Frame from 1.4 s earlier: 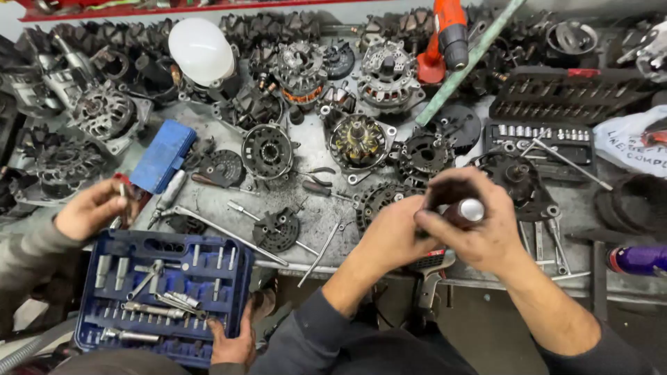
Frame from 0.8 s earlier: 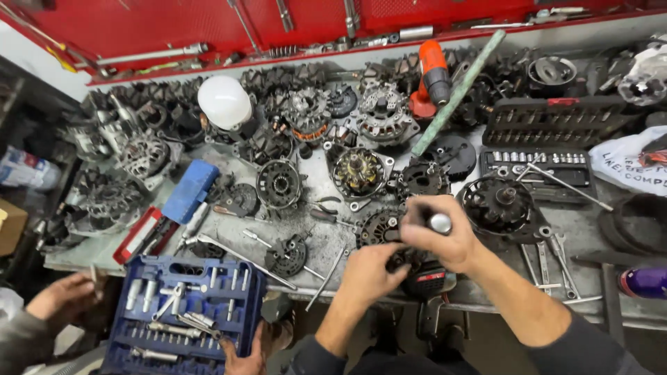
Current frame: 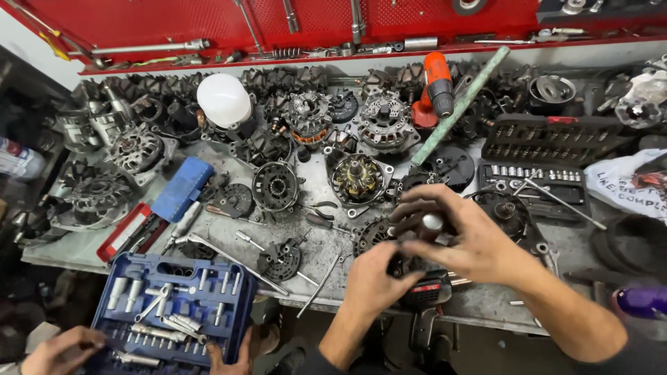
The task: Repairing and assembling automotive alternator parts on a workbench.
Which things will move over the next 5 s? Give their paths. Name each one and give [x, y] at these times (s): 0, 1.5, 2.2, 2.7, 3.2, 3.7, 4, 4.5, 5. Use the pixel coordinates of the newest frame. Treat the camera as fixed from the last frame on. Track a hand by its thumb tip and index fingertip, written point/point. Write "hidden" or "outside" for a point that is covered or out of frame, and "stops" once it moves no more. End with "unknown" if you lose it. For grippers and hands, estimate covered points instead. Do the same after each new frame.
long screwdriver with dark red handle: [426, 227] outside outside [443, 191] [420, 192] [440, 181] [448, 177] [464, 169] [435, 162]
alternator with black rear cover: [384, 246] [474, 255] [474, 255] [401, 231] [393, 230] [401, 244] [409, 247] [415, 239] [410, 225]
left hand: [419, 276]/[403, 251] [535, 233]/[519, 214] [496, 206]/[478, 186] [421, 264]/[399, 217] [414, 260]/[395, 218] [415, 270]/[388, 225] [419, 274]/[390, 230] [355, 211]/[329, 188] [437, 253]/[409, 202]
right hand: [408, 254]/[402, 201] outside outside [493, 170]/[489, 197] [463, 166]/[466, 189] unknown

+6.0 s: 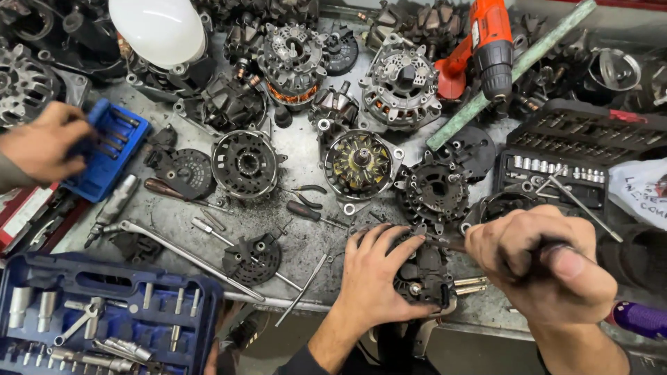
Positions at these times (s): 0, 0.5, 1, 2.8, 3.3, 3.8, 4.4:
long screwdriver with dark red handle: [500, 250] [476, 272] [474, 224] [478, 311] outside outside outside
alternator with black rear cover: [417, 273] [406, 268] [400, 269] [415, 306] [408, 286] [410, 311] [410, 311]
black soldering gun with red label: [438, 304] [438, 304] [438, 304] [438, 304] [438, 304] [414, 323] [402, 368]
left hand: [434, 308]/[422, 237] [424, 315]/[402, 245] [424, 318]/[393, 246] [93, 160]/[109, 123] [296, 279]/[267, 214] outside outside
right hand: [555, 261]/[529, 277] [495, 277]/[481, 299] [508, 229]/[482, 222] [367, 300]/[355, 270] unknown

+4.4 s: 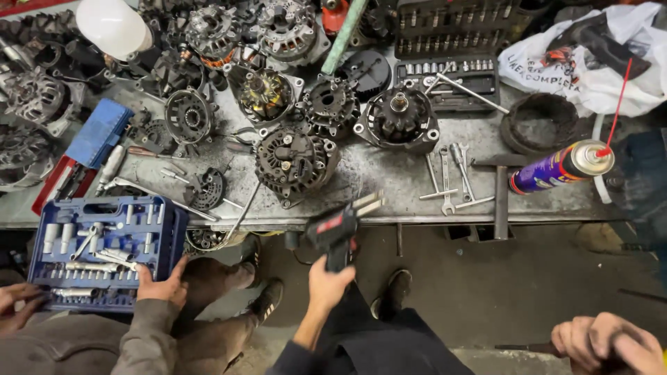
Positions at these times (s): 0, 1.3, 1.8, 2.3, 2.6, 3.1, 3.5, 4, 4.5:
long screwdriver with dark red handle: [558, 349] outside [417, 353] [432, 322] [398, 216] [379, 180] [417, 203] [439, 131] [387, 84]
alternator with black rear cover: [293, 161] [293, 161] [293, 161] [293, 161] [293, 161] [312, 151] [358, 168] [344, 124] [356, 136]
left hand: [348, 272]/[344, 266] [260, 225]/[266, 233] [144, 300]/[172, 309] [162, 278]/[204, 273] [166, 278]/[207, 266] [275, 142]/[296, 146] [326, 164]/[337, 163] [360, 169]/[358, 120] [376, 192]/[378, 126]
right hand: [617, 339]/[604, 354] outside/[397, 374] unknown

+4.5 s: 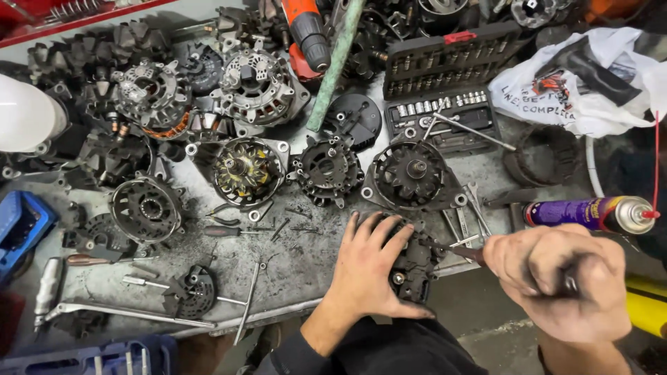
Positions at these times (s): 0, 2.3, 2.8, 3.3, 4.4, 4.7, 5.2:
long screwdriver with dark red handle: [490, 258] hidden [488, 262] [513, 273] [501, 302] [514, 290] [518, 286]
alternator with black rear cover: [401, 262] [395, 250] [397, 250] [433, 293] [452, 328] [452, 324] [458, 330]
left hand: [429, 314]/[411, 225] [417, 288]/[385, 247] [412, 295]/[384, 239] [425, 318]/[410, 226] [454, 278]/[460, 268] [457, 274]/[465, 250] [453, 275]/[468, 242]

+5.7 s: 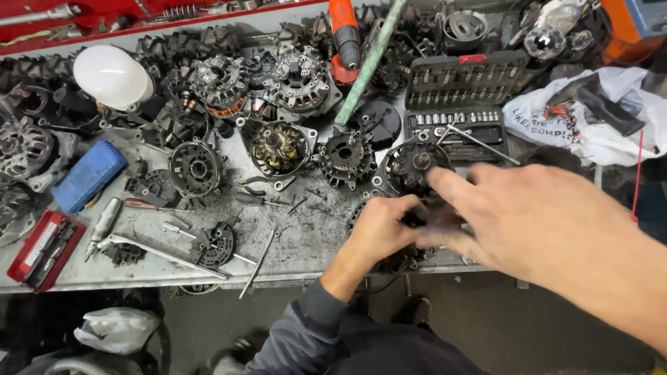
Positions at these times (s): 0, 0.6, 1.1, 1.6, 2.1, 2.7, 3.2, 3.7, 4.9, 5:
long screwdriver with dark red handle: [438, 216] [443, 211] [438, 218] [442, 213] [454, 199] [465, 206] [473, 193] [504, 219] [450, 202] [457, 192]
alternator with black rear cover: [386, 231] [392, 235] [391, 232] [393, 232] [397, 232] [400, 231] [401, 236] [389, 244] [396, 236] [394, 236]
left hand: [432, 236]/[428, 214] [427, 235]/[432, 219] [430, 233]/[422, 215] [429, 230]/[431, 210] [441, 234]/[432, 200] [435, 232]/[443, 210] [438, 237]/[430, 211] [411, 238]/[414, 220] [427, 230]/[420, 210] [433, 239]/[429, 207]
right hand: [452, 241]/[447, 187] [477, 236]/[445, 210] [436, 235]/[449, 188] [473, 224]/[440, 186] [441, 218]/[437, 165] [441, 233]/[449, 176] [445, 213]/[473, 162] [477, 223]/[529, 165] [416, 206]/[459, 161] [430, 201]/[472, 158]

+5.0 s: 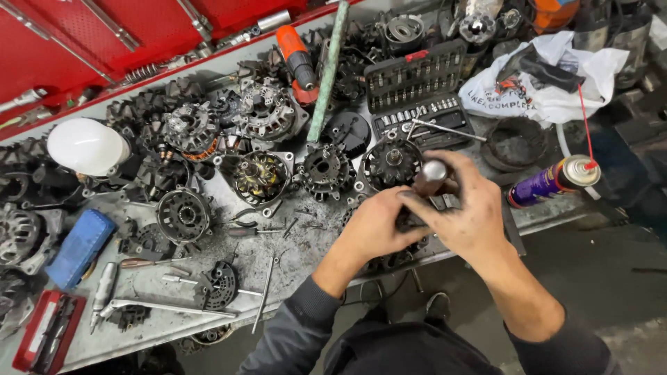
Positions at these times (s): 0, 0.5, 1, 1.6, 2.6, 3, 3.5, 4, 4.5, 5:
long screwdriver with dark red handle: [427, 181] [471, 176] [556, 222] [543, 237] [504, 201] [514, 230] [493, 218] [446, 185] [406, 192] [432, 200]
left hand: [422, 231]/[412, 202] [407, 222]/[400, 214] [296, 251]/[286, 261] [339, 248]/[332, 232] [394, 260]/[379, 221] [410, 262]/[401, 224] [388, 259]/[367, 213] [386, 259]/[367, 213] [382, 254]/[362, 208] [454, 218]/[453, 213]
right hand: [406, 195]/[432, 147] [462, 192]/[502, 126] [621, 195]/[602, 173] [634, 214]/[563, 223] [555, 195]/[528, 193] [574, 209]/[567, 218] [549, 214]/[568, 232] [471, 197]/[481, 188] [413, 207]/[405, 178] [457, 225]/[444, 179]

